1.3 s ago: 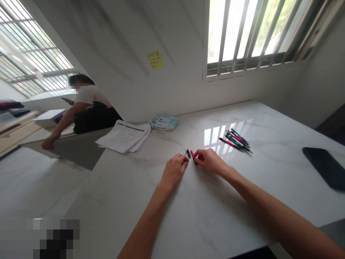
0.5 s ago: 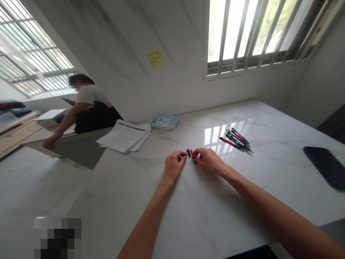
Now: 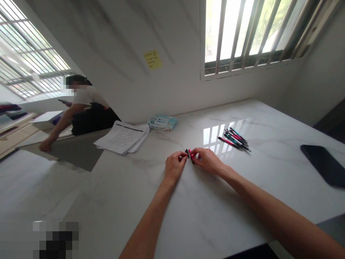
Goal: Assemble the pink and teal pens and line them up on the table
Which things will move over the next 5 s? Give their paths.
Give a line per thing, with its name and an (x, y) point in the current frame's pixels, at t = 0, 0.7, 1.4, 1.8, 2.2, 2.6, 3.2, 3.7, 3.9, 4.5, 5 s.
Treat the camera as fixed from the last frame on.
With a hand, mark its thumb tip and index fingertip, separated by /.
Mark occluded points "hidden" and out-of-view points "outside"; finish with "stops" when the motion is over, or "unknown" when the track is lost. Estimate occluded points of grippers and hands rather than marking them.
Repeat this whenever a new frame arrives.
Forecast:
pink pen with black ends: (227, 142) (227, 142) (226, 142) (225, 142) (187, 171) (151, 174) stops
pink pen barrel: (191, 155) (192, 156) (185, 169) stops
left hand: (187, 157)/(188, 156) (188, 157)/(189, 156) (185, 155)/(185, 152) (181, 152)/(183, 152) (184, 150)/(187, 149) (161, 147)/(162, 149) (126, 166)/(128, 164) (123, 165)/(126, 163) (121, 168)/(123, 166) (117, 163)/(117, 164) (170, 154)/(171, 155)
right hand: (194, 159)/(190, 156) (194, 159)/(190, 156) (207, 144)/(204, 141) (228, 142)/(225, 137) (199, 150)/(192, 153) (201, 152)/(195, 153) (199, 159)/(192, 161) (196, 160)/(189, 161) (197, 160)/(190, 161) (198, 159)/(191, 160) (196, 160)/(188, 162)

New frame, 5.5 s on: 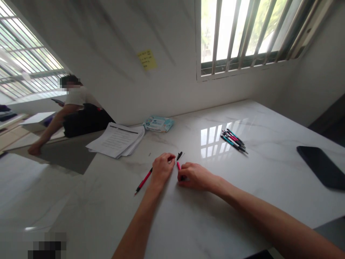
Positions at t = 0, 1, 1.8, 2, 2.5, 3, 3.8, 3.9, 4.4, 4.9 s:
pink pen barrel: (180, 168) (184, 159) (184, 157) stops
left hand: (173, 159)/(176, 158) (176, 160)/(178, 160) (174, 157)/(174, 156) (175, 153)/(173, 152) (178, 155)/(175, 153) (172, 153)/(170, 152) (176, 159)/(180, 158) (177, 159)/(181, 158) (178, 157)/(180, 156) (173, 157)/(174, 157)
right hand: (181, 183)/(180, 182) (187, 170)/(182, 170) (188, 166)/(183, 165) (187, 163)/(182, 159) (187, 165)/(183, 162) (188, 167)/(184, 162) (186, 170)/(181, 160) (187, 169)/(182, 160) (188, 167)/(182, 160) (188, 165)/(183, 159)

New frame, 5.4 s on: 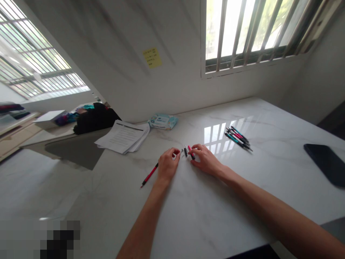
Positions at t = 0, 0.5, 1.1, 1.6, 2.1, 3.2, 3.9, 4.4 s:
left hand: (179, 154)/(180, 154) (188, 158)/(190, 159) (184, 155)/(185, 153) (187, 155)/(188, 153) (179, 152)/(182, 146) (183, 158)/(184, 151) (182, 157)/(185, 149) (186, 158)/(185, 159)

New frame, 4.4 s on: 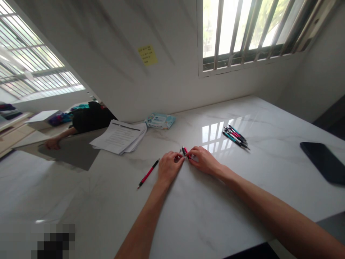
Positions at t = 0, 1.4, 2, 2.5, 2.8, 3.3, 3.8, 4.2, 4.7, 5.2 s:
pink pen with black ends: (148, 174) (148, 174) (156, 163) (161, 159) (161, 156) (180, 160) (178, 159) (164, 169) (164, 164) (172, 156)
left hand: (183, 158)/(182, 159) (171, 153)/(172, 150) (158, 163)/(157, 163) (164, 158)/(167, 155) (169, 153)/(171, 150) (188, 160)/(189, 158) (185, 155)/(186, 158) (171, 156)/(174, 153) (177, 159)/(178, 155) (182, 155)/(185, 153)
right hand: (190, 159)/(186, 157) (188, 158)/(185, 157) (186, 160)/(181, 157) (186, 163)/(181, 159) (186, 157)/(185, 157) (187, 151)/(194, 160) (186, 154)/(187, 153) (196, 148)/(194, 147) (189, 144)/(188, 144) (189, 156)/(200, 159)

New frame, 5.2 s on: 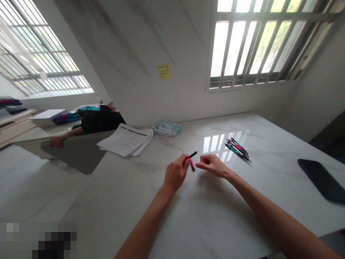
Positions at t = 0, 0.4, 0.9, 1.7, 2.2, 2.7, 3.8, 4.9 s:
pink pen with black ends: (188, 159) (190, 169) (192, 167) (192, 164) (195, 167) (197, 169) (199, 172) (201, 177)
left hand: (190, 161)/(192, 159) (194, 170)/(195, 171) (193, 167)/(194, 170) (192, 165)/(193, 170) (196, 166)/(197, 172) (196, 165)/(201, 172) (198, 167)/(203, 174) (202, 170)/(207, 176)
right hand: (196, 163)/(205, 166) (197, 161)/(207, 170) (196, 163)/(199, 168) (199, 161)/(195, 150) (199, 161)/(196, 153) (200, 161)/(195, 151) (200, 166)/(194, 154) (207, 162)/(202, 159)

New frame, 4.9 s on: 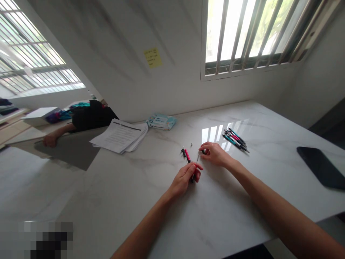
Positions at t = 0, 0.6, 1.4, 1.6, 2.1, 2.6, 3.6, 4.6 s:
black pen grip: (204, 151) (194, 145) stops
right hand: (202, 155)/(198, 153) (195, 150)/(193, 135) (192, 152)/(188, 142) (192, 153)/(189, 143) (193, 153)/(189, 144) (193, 153)/(189, 143) (193, 154)/(189, 143) (198, 153)/(191, 140)

